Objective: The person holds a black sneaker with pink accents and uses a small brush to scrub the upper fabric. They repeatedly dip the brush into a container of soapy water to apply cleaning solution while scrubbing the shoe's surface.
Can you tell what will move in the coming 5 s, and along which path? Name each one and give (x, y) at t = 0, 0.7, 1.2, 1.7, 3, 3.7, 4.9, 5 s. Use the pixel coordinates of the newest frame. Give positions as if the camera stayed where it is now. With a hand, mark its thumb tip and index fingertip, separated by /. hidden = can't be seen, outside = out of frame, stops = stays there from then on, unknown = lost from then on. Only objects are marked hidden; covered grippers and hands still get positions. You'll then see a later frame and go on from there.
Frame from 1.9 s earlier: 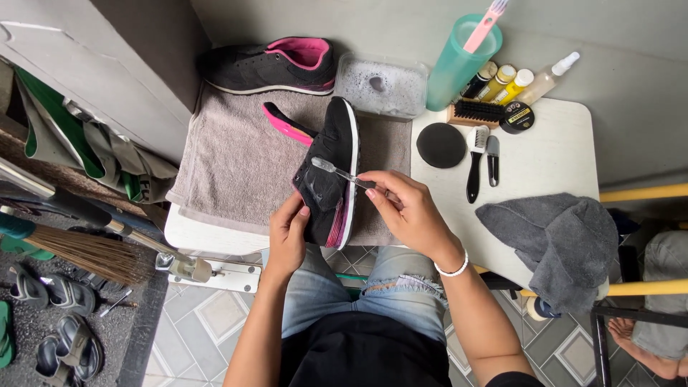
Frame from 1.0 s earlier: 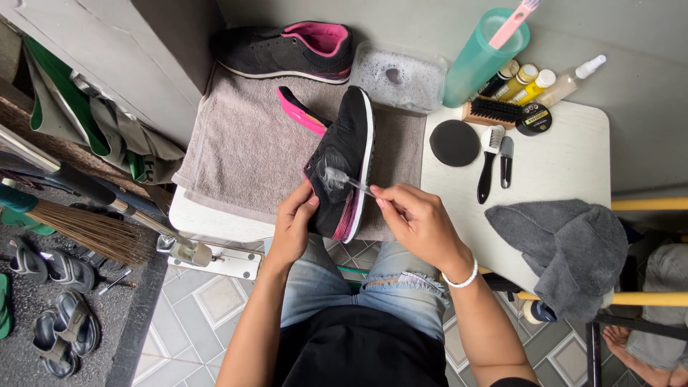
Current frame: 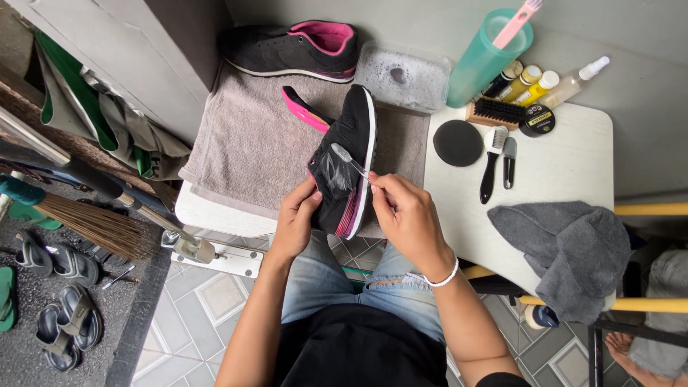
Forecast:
clear toothbrush: (359, 168) (350, 177) (355, 192) (371, 194) (367, 179) (357, 182) (369, 177) (371, 161)
right hand: (377, 187)/(371, 190) (366, 197)/(361, 200) (377, 211)/(372, 215) (390, 216)/(381, 217) (385, 202)/(379, 201) (372, 201)/(365, 199) (391, 182)/(384, 181) (391, 169)/(385, 168)

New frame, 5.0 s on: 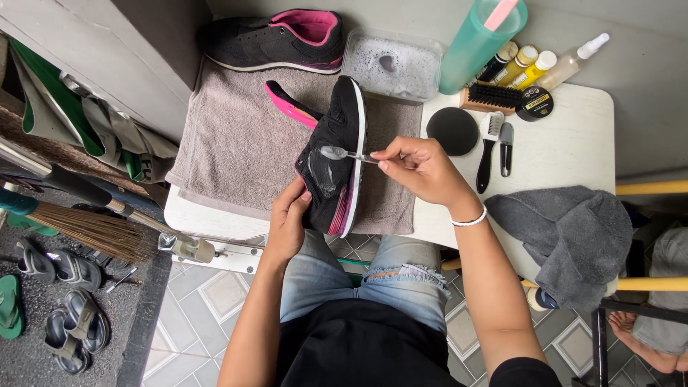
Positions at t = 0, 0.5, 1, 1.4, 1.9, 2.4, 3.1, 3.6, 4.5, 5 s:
clear toothbrush: (360, 157) (361, 191) (358, 173) (364, 154) (371, 187) (342, 164) (403, 99) (414, 124) (435, 132) (420, 125)
right hand: (381, 163)/(374, 163) (382, 191)/(377, 192) (378, 178)/(373, 180) (384, 160)/(377, 161) (391, 187)/(386, 187) (361, 171)/(357, 175) (419, 133)/(415, 111) (427, 152)/(421, 131) (441, 158)/(439, 141) (417, 142)/(422, 142)

